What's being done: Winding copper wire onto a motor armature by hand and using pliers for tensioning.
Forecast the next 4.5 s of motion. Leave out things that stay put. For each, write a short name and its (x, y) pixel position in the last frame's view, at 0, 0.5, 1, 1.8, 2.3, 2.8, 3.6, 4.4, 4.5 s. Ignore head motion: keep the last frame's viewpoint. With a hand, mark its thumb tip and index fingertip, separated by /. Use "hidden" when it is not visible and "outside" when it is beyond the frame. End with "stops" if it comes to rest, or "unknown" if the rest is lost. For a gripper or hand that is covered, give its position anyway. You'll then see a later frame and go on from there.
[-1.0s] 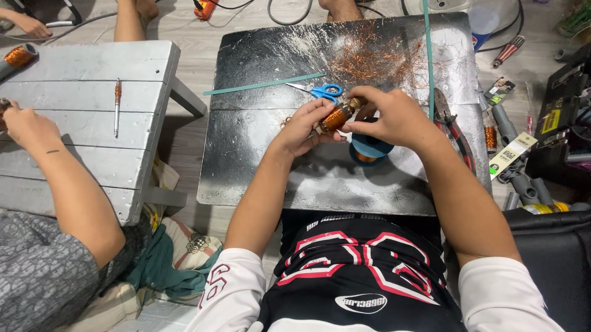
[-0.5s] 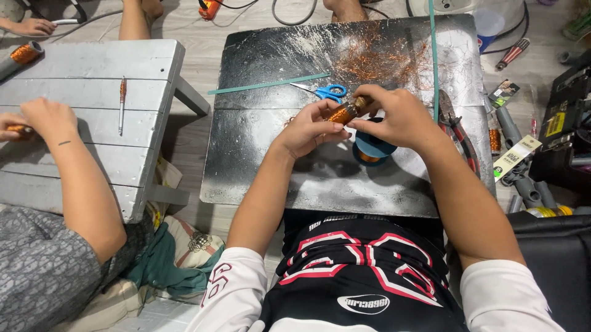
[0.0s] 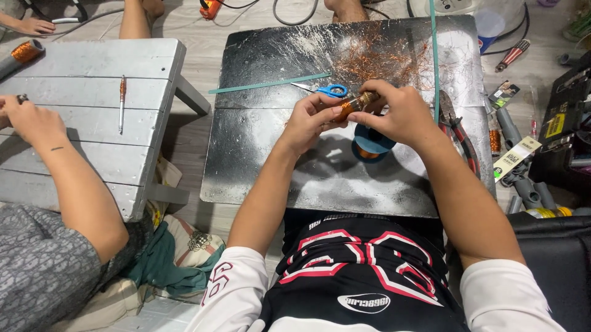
left hand: (340, 110)/(339, 100) (348, 127)/(338, 97) (342, 115)/(325, 81) (343, 113)/(332, 90) (345, 113)/(341, 96) (347, 123)/(339, 87) (335, 119)/(344, 99) (357, 126)/(353, 104) (357, 124)/(352, 105)
right hand: (351, 117)/(360, 94) (351, 118)/(359, 93) (352, 114)/(365, 90) (351, 120)/(355, 89) (352, 119)/(356, 96) (354, 119)/(358, 97) (349, 125)/(357, 103) (347, 133)/(354, 105) (347, 133)/(354, 105)

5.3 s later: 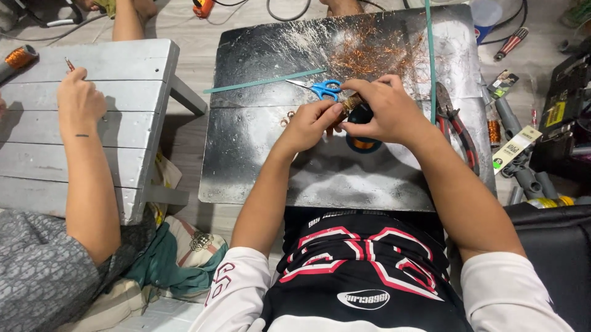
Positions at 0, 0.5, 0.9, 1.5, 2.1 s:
copper-wound motor armature: (339, 114) (333, 120) (331, 116) (329, 116) (321, 115)
left hand: (339, 106)/(342, 120) (338, 108)/(345, 115) (335, 105)/(338, 113) (330, 101)/(336, 111) (323, 98)/(328, 107)
right hand: (343, 126)/(342, 86) (341, 128)/(340, 91) (342, 125)/(341, 81) (349, 105)/(352, 98) (355, 113)/(361, 111)

